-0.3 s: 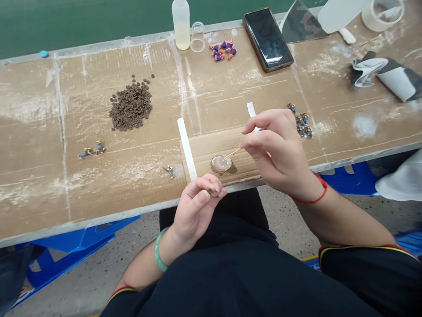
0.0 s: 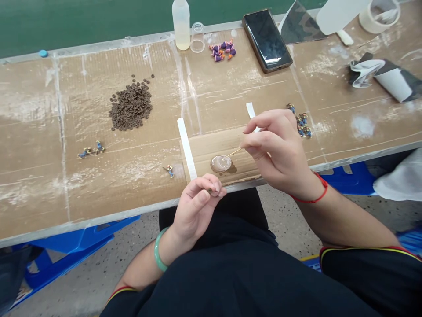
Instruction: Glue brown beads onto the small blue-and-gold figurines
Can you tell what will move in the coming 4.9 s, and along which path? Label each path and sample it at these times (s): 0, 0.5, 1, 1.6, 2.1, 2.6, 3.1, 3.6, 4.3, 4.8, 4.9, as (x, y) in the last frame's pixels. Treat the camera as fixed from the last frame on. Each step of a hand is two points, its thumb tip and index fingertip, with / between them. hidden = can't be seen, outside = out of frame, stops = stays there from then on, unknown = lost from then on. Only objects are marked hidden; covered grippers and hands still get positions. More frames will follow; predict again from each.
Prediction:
thin wooden stick: (239, 148) (242, 146) (245, 149) (247, 153) (248, 155) (241, 156) hidden hidden hidden outside outside
left hand: (210, 192)/(211, 194) (211, 192)/(212, 194) (212, 190)/(212, 193) (213, 192)/(214, 193) (211, 192)/(213, 194) (211, 193)/(212, 195) (211, 193)/(212, 194) (210, 194)/(211, 195) (209, 196)/(210, 195) (203, 196)/(208, 195) (201, 198)/(206, 197)
right hand: (249, 143)/(242, 152) (251, 143)/(246, 149) (254, 145)/(251, 150) (256, 149)/(253, 154) (258, 149)/(254, 154) (260, 151)/(245, 158) (247, 155)/(238, 163) (253, 151)/(237, 161) (254, 146)/(243, 155) outside/(220, 3) outside/(205, 1)

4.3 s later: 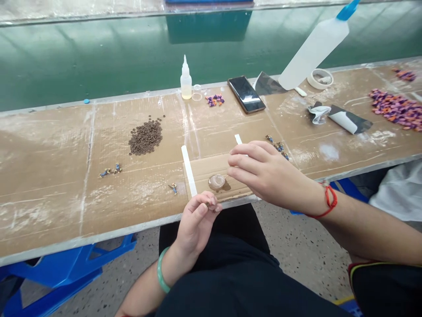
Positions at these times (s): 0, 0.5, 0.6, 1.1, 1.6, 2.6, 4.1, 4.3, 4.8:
thin wooden stick: hidden (213, 70) (203, 68) (213, 80) (236, 108) (227, 94) hidden hidden (240, 129)
small brown bead: (208, 205) (207, 205) (204, 206) hidden hidden hidden (197, 159) (196, 164) hidden
small clear plastic cup: (196, 92) (196, 92) (196, 92) (202, 118) (208, 141) (215, 73) (229, 151) stops
left hand: (208, 206)/(209, 208) (203, 207)/(207, 208) (202, 208)/(206, 209) (176, 205)/(180, 205) (183, 165)/(181, 168) (232, 179)/(224, 177) (203, 160)/(199, 163) (205, 169)/(202, 168) (194, 150)/(191, 153)
right hand: (240, 168)/(233, 175) (217, 76)/(213, 78) (207, 72)/(203, 76) (215, 90)/(216, 100) (245, 98)/(235, 124) unknown

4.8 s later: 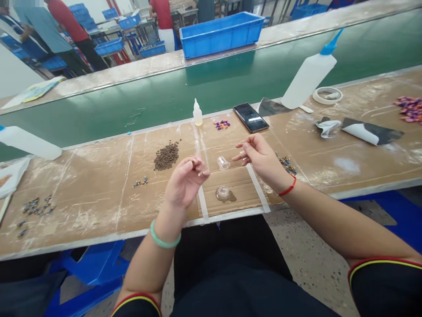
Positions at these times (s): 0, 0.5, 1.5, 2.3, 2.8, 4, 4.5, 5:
thin wooden stick: (240, 146) (234, 147) (212, 139) (219, 149) (215, 149) (221, 159) (217, 180) (215, 184)
small brown bead: hidden hidden hidden hidden (219, 189) (184, 189) (187, 199) (191, 199)
left hand: (196, 163)/(195, 166) (221, 162)/(215, 164) (226, 169)/(223, 170) (247, 190)/(239, 194) (223, 192)/(217, 196) (185, 189)/(189, 193) (188, 199)/(191, 201) (191, 199)/(194, 206)
right hand: (239, 143)/(244, 146) (236, 146)/(241, 152) (216, 140)/(214, 143) (227, 150)/(224, 154) (221, 152)/(221, 156) (242, 170)/(236, 162) (229, 190)/(235, 193) (222, 185)/(238, 191)

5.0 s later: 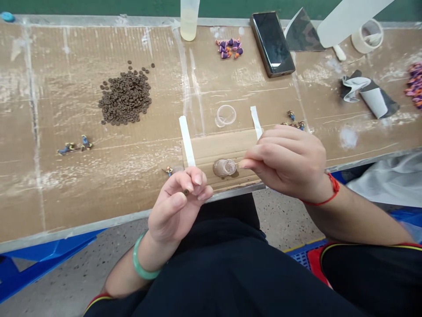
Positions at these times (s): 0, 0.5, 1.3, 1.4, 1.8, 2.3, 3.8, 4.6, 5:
thin wooden stick: (239, 166) (256, 169) (223, 195) (223, 196) (242, 184) (231, 118) (223, 122) stops
small brown bead: (187, 192) (196, 190) (201, 195) (201, 195) (200, 193) (150, 195) (92, 250) (163, 274) (165, 275)
blue-and-gold figurine: (169, 171) (169, 171) (169, 171) (169, 171) (169, 171) hidden (143, 230) (178, 271) (180, 259)
left hand: (190, 196)/(190, 201) (199, 194)/(198, 194) (207, 201)/(201, 197) (203, 197)/(202, 196) (205, 195)/(203, 201) (147, 200)/(156, 197) (84, 272)/(109, 249) (167, 297)/(168, 275) (176, 308)/(174, 272)
right hand: (236, 161)/(254, 169) (255, 173)/(262, 180) (231, 213)/(232, 204) (237, 214)/(237, 206) (271, 200)/(249, 187) (242, 102)/(237, 103) (126, 267)/(144, 262) unknown

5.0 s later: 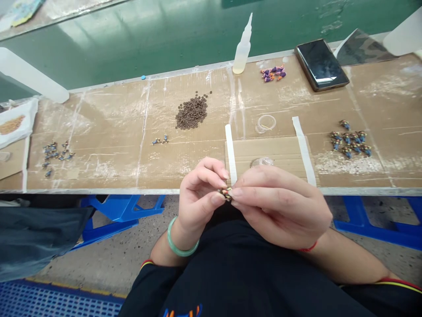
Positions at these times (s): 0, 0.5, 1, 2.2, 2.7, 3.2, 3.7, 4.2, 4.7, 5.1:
blue-and-gold figurine: (227, 194) (229, 190) (229, 186) (234, 187) (238, 186) (257, 157) (258, 160) (262, 167) (270, 177) (273, 181)
left hand: (228, 198)/(223, 198) (226, 193)/(231, 189) (224, 191)/(234, 185) (225, 196)/(239, 193) (230, 195)/(245, 190) (238, 188)/(243, 150) (253, 190)/(258, 159) (256, 193)/(268, 163) (273, 192)/(270, 164) (280, 202)/(283, 170)
right hand: (235, 197)/(231, 204) (240, 195)/(233, 203) (240, 194)/(231, 205) (246, 198)/(242, 197) (249, 194)/(245, 195) (258, 161)/(270, 161) (265, 164)/(267, 175) (276, 171)/(278, 180) (269, 192)/(272, 200) (270, 198)/(276, 208)

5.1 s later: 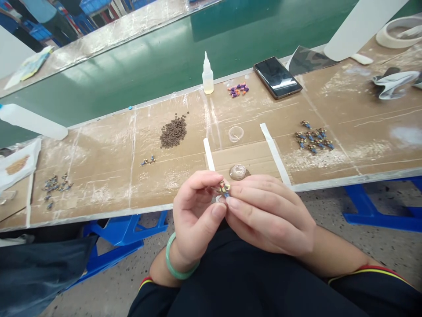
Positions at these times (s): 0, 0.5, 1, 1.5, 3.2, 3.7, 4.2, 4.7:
blue-and-gold figurine: (224, 190) (228, 197) (232, 201) (239, 200) (321, 153) (326, 157) stops
blue-and-gold figurine: (145, 162) (145, 162) (145, 162) (145, 162) (145, 162) (145, 162) (146, 163) (165, 167)
left hand: (221, 208)/(222, 181) (233, 220)/(234, 191) (240, 222)/(246, 193) (246, 222)/(252, 191) unknown
right hand: (224, 205)/(226, 213) (233, 213)/(232, 229) (238, 218)/(236, 229) (241, 218)/(241, 225) (336, 157)/(333, 154) (288, 210)/(287, 215) (272, 206)/(272, 200) (273, 205)/(272, 201)

